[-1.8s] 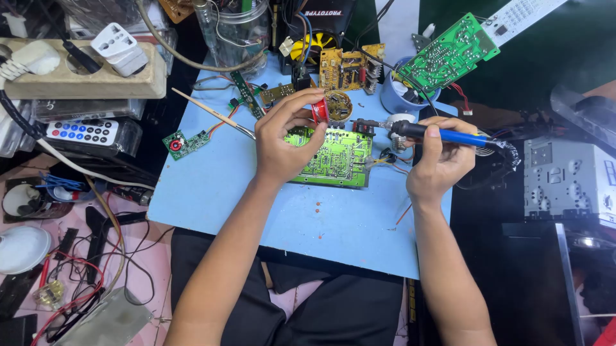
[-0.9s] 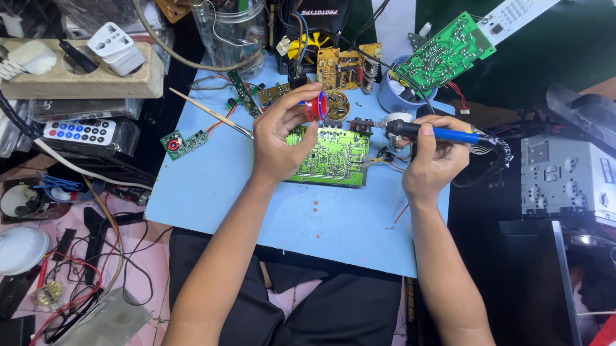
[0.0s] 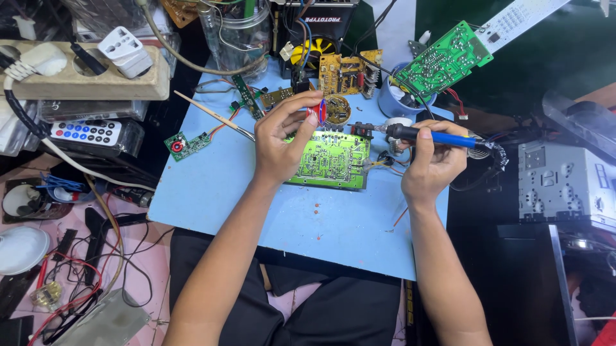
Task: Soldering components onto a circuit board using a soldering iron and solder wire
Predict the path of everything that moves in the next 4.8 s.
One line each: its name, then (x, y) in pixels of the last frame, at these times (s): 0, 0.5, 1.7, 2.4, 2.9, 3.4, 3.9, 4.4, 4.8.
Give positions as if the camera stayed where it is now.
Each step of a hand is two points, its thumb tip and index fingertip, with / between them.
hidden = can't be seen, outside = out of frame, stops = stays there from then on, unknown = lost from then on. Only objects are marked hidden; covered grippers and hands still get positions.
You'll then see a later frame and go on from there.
red solder wire spool: (318, 112) (318, 118) (315, 124) (325, 122) (323, 113) (326, 109) (330, 116) (333, 110) (335, 121)
left hand: (314, 118)/(319, 103) (310, 115)/(314, 109) (306, 114)/(308, 111) (322, 126)/(323, 121) (322, 121)/(329, 100) (326, 128)/(337, 124) (333, 131)/(332, 104) (335, 130)/(343, 118) (336, 134)/(336, 108)

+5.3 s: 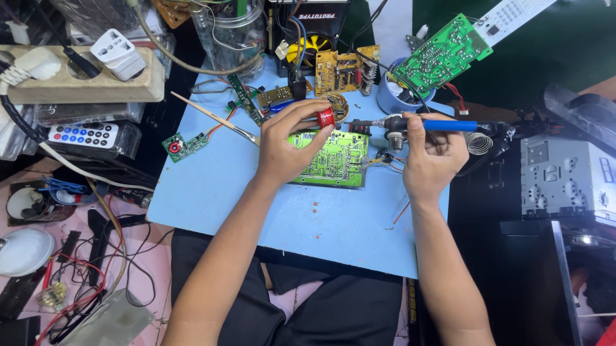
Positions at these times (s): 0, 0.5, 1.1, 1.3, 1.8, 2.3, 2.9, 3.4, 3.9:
red solder wire spool: (326, 118) (324, 116) (327, 120) (318, 113) (296, 109) (307, 111) (318, 116) stops
left hand: (330, 129)/(329, 107) (330, 128)/(324, 105) (334, 136)/(328, 110) (326, 131)/(317, 98) (304, 123)/(294, 93) (319, 127)/(312, 97) (325, 128)/(315, 95) (328, 125)/(328, 103) (325, 124)/(328, 103)
right hand: (414, 115)/(422, 117) (416, 112)/(422, 113) (410, 113)/(420, 114) (413, 111)/(422, 113) (415, 112)/(423, 114) (426, 114)/(437, 111) (444, 110)/(438, 111) (433, 110)/(430, 114) (430, 110)/(428, 114)

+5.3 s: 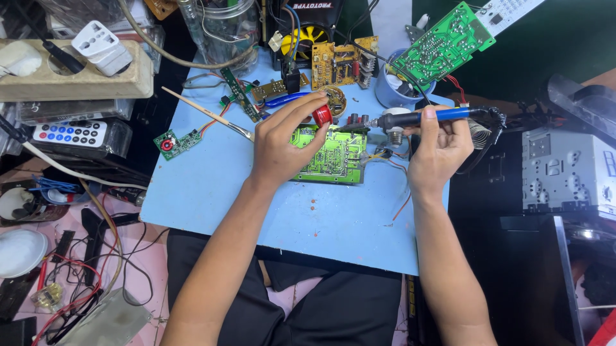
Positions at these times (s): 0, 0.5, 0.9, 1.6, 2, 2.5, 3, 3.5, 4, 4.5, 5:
red solder wire spool: (322, 115) (323, 114) (318, 112) (319, 112) (319, 112) (318, 112) (316, 109) (310, 109) (311, 105) (317, 104) (319, 106)
left hand: (326, 121)/(328, 99) (326, 121)/(330, 100) (323, 119)/(325, 96) (323, 119)/(325, 96) (323, 119)/(326, 95) (323, 119)/(324, 95) (323, 120)/(321, 93) (317, 126)/(317, 89) (323, 126)/(312, 86) (321, 119)/(315, 91) (327, 120)/(316, 93)

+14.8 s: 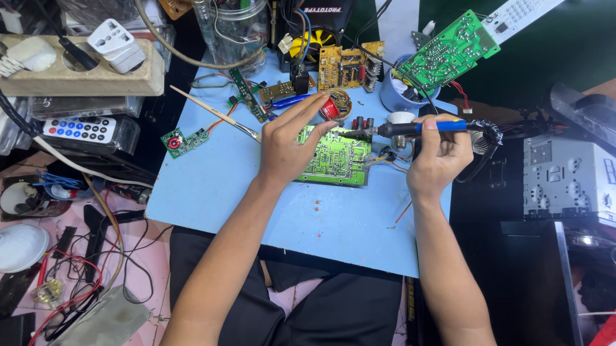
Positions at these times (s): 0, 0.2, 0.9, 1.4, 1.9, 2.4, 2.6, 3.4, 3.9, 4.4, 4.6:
blue-handled soldering iron: (406, 129) (406, 128) (409, 127) (413, 126) (412, 125) (418, 126) (425, 124) (399, 129) (408, 154) (436, 155) (470, 161)
red solder wire spool: (329, 110) (329, 109) (330, 109) (329, 109) (330, 110) (305, 96) (281, 114) (240, 104) (245, 108) stops
left hand: (336, 120)/(329, 95) (335, 120)/(328, 95) (335, 120)/(328, 95) (335, 120)/(328, 94) (335, 119)/(329, 94) (310, 109)/(303, 85) (287, 127)/(279, 101) (246, 124)/(231, 91) (249, 127)/(240, 96) (243, 116)/(238, 101) (238, 113)/(235, 99)
right hand: (432, 117)/(429, 118) (433, 116)/(429, 119) (436, 116)/(431, 118) (439, 116)/(434, 117) (438, 115)/(433, 115) (449, 116)/(443, 116) (457, 116)/(449, 118) (432, 125)/(422, 121) (444, 150)/(432, 145) (465, 155)/(453, 150) (499, 167)/(493, 164)

